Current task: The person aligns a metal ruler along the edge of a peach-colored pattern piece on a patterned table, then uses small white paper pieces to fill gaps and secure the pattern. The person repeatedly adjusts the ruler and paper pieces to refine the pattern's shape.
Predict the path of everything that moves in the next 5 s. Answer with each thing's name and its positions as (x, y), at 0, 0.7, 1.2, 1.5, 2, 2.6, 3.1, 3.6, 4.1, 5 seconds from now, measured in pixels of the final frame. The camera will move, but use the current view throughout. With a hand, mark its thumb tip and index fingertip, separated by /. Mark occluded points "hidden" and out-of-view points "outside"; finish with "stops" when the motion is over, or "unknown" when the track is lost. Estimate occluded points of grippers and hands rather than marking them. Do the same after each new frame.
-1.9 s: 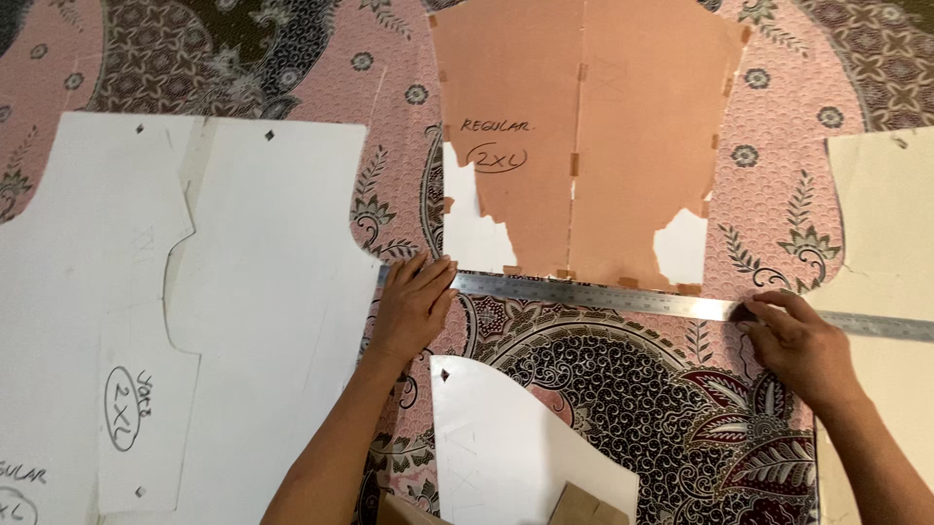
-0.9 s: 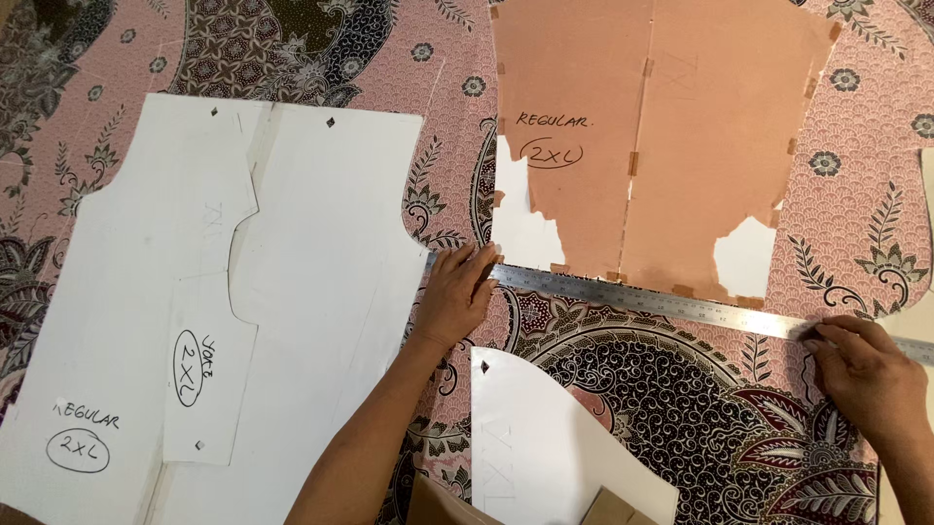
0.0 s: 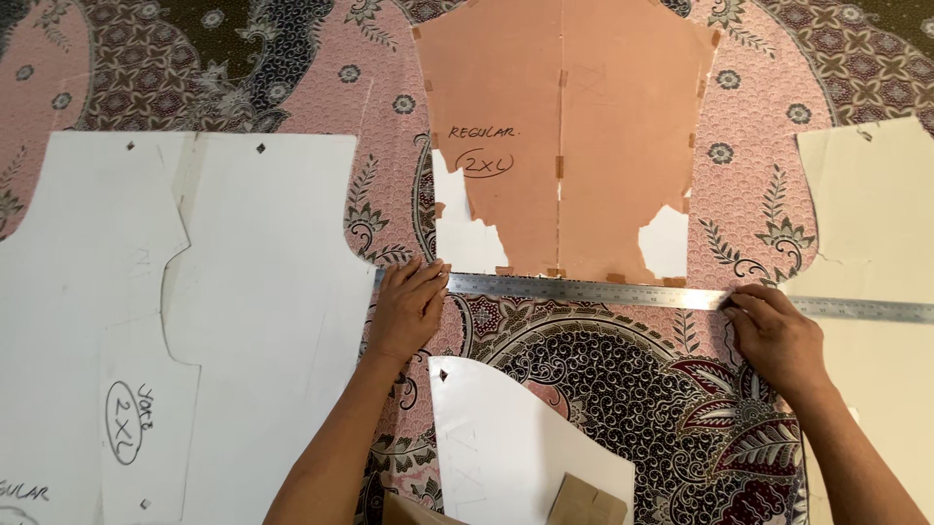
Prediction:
long metal ruler: (657, 296) (659, 303) (614, 299) (606, 298) (605, 298) (618, 300) (604, 297) (602, 300) (644, 301) (675, 300)
white tailor's chalk: hidden (603, 295) (461, 288) (431, 285) (425, 282) hidden hidden hidden (550, 298) hidden
left hand: (441, 293)/(446, 276) (422, 290)/(430, 253) (423, 289)/(424, 247) (421, 290)/(419, 245) (419, 292)/(416, 242) (420, 292)/(418, 243) (413, 296)/(418, 244) (413, 301)/(414, 242) (432, 308)/(448, 265) (511, 315)/(506, 277)
right hand: (730, 312)/(733, 301) (613, 307)/(599, 287) (467, 288)/(463, 281) (447, 289)/(437, 283) (447, 300)/(421, 286) (538, 303)/(514, 292) (451, 296)/(429, 282) (480, 301)/(467, 295) (563, 305)/(552, 296) (589, 318)/(569, 299)

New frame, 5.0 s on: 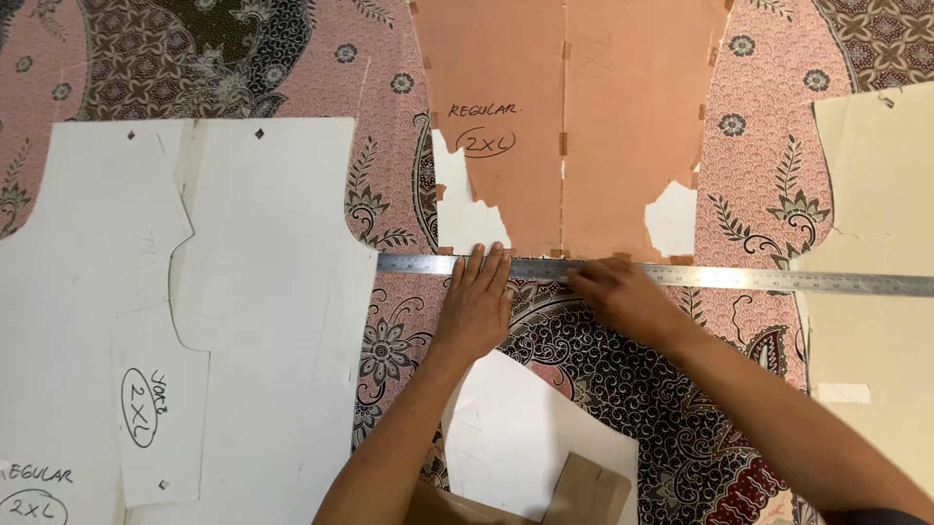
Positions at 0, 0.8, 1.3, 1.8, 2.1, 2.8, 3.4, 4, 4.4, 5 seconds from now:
long metal ruler: (679, 276) (714, 276) (704, 278) (701, 280) (687, 282) (628, 326) (547, 380) (544, 375) (542, 373) (542, 397)
white tailor's chalk: hidden (777, 303) (750, 280) hidden hidden hidden hidden hidden hidden hidden
left hand: (510, 293)/(504, 255) (511, 292)/(506, 251) (511, 293)/(505, 252) (514, 291)/(501, 255) (508, 290)/(503, 259) (500, 256)/(512, 237) (531, 301)/(533, 266) (538, 311)/(543, 276) stops
right hand: (590, 296)/(569, 276) (789, 305)/(783, 291) (747, 297)/(753, 273) (742, 292)/(756, 276) (740, 290)/(755, 285) (796, 466)/(806, 431) outside outside/(559, 523) outside/(555, 521) (565, 487)/(570, 485)

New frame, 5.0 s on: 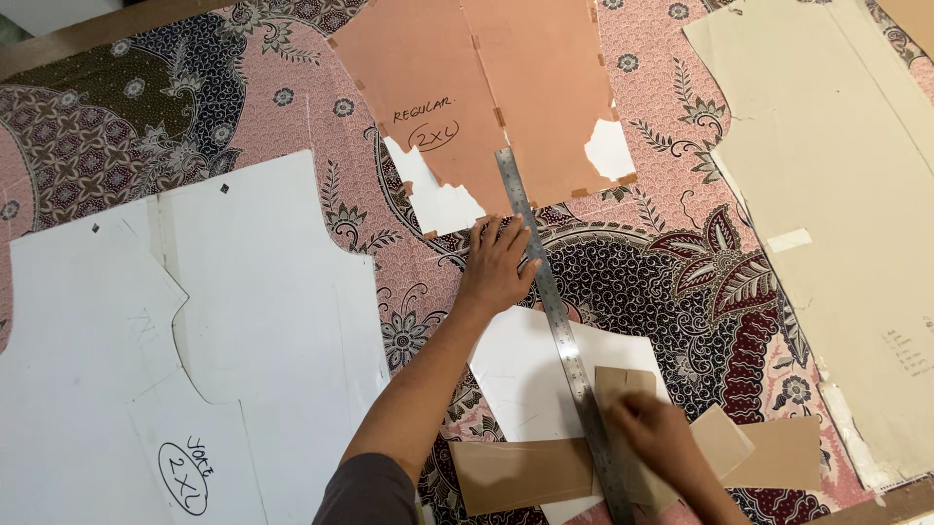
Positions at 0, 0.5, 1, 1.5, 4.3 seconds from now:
white tailor's chalk: hidden (565, 221) (548, 214) (543, 212) hidden
left hand: (535, 263)/(525, 232) (536, 260)/(525, 225) (535, 258)/(524, 223) (536, 257)/(523, 222) (496, 248)/(493, 227)
right hand: (610, 403)/(613, 405) (558, 226)/(561, 217) (546, 217)/(551, 204) (546, 217)/(547, 207) unknown

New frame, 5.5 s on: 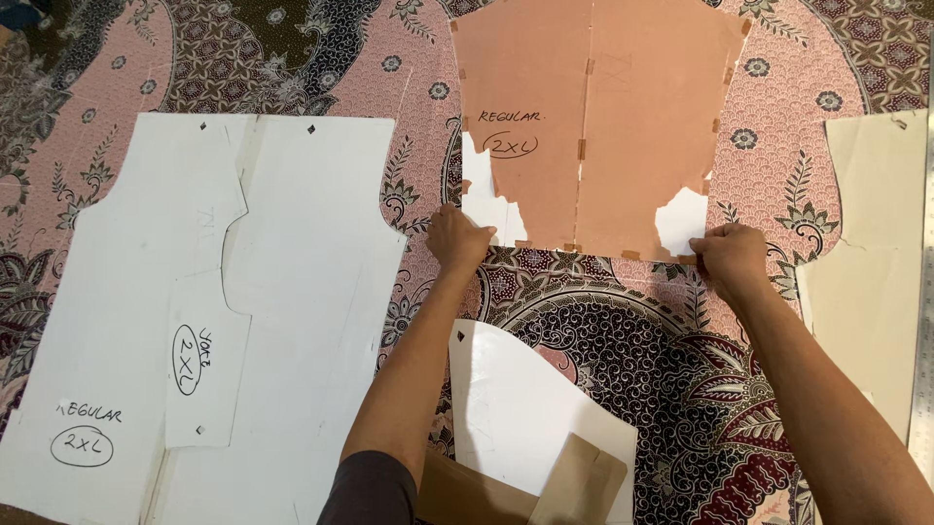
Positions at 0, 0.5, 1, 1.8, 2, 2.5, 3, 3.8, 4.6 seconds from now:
white tailor's chalk: hidden hidden hidden hidden (745, 277) (726, 269) (719, 265) (706, 289) (605, 348)
left hand: (493, 231)/(449, 212) (480, 234)/(457, 225) (478, 239)/(457, 233) (479, 239)/(459, 226) (499, 238)/(493, 221) (660, 286)/(702, 264) (666, 284)/(698, 266) (666, 284)/(695, 267) (481, 221)/(495, 207)
right hand: (693, 240)/(698, 240) (697, 252)/(705, 257) (696, 260)/(706, 266) (708, 249)/(719, 264) (748, 255)/(741, 257) (723, 265)/(736, 261) (717, 262)/(726, 257) (714, 284)/(716, 286) (609, 353)/(616, 355)

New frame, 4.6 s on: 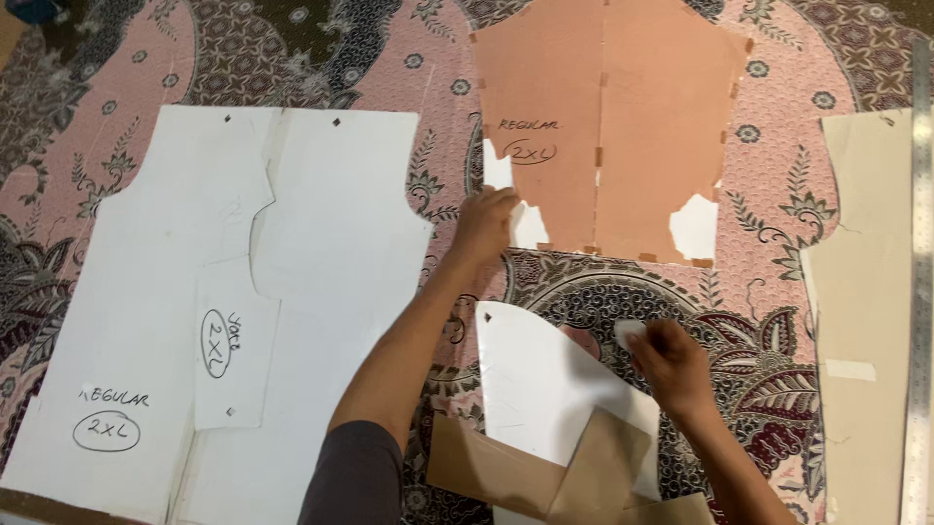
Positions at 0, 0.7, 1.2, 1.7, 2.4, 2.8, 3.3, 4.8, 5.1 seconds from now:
white tailor's chalk: (629, 334) (501, 226) (492, 230) (549, 302) (569, 250) (564, 247) (563, 244) (583, 250) (605, 250)
left hand: (509, 215)/(522, 201) (492, 207)/(498, 202) (492, 208)/(497, 203) (500, 218)/(497, 203) (533, 244)/(551, 234) stops
right hand: (634, 339)/(639, 341) (494, 230)/(508, 219) (492, 230)/(499, 225) (547, 304)/(557, 289) (567, 252)/(577, 240) (565, 248)/(571, 237) (564, 246)/(567, 241) (590, 245)/(591, 241) (603, 248)/(613, 238)

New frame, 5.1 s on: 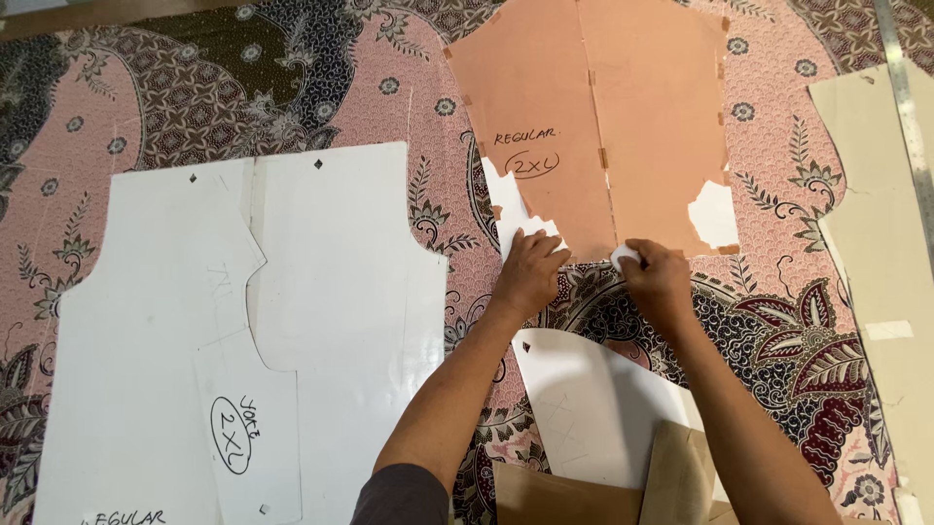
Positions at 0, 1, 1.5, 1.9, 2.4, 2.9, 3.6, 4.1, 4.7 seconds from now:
white tailor's chalk: (623, 258) (650, 256) (635, 259) (627, 257) (724, 271) (712, 275) (604, 242) stops
left hand: (550, 265)/(568, 255) (549, 269)/(566, 255) (549, 268)/(566, 254) (548, 267)/(566, 254) (548, 268)/(565, 254) (550, 264)/(563, 251) (538, 274)/(537, 259) (518, 274)/(532, 259) (532, 223)/(525, 223)
right hand: (623, 258)/(628, 244) (652, 256)/(657, 242) (635, 261)/(639, 248) (631, 255)/(631, 249) (724, 273)/(732, 260) (709, 279)/(722, 263) (603, 247)/(609, 232) (601, 245)/(606, 234) (595, 247)/(601, 233)

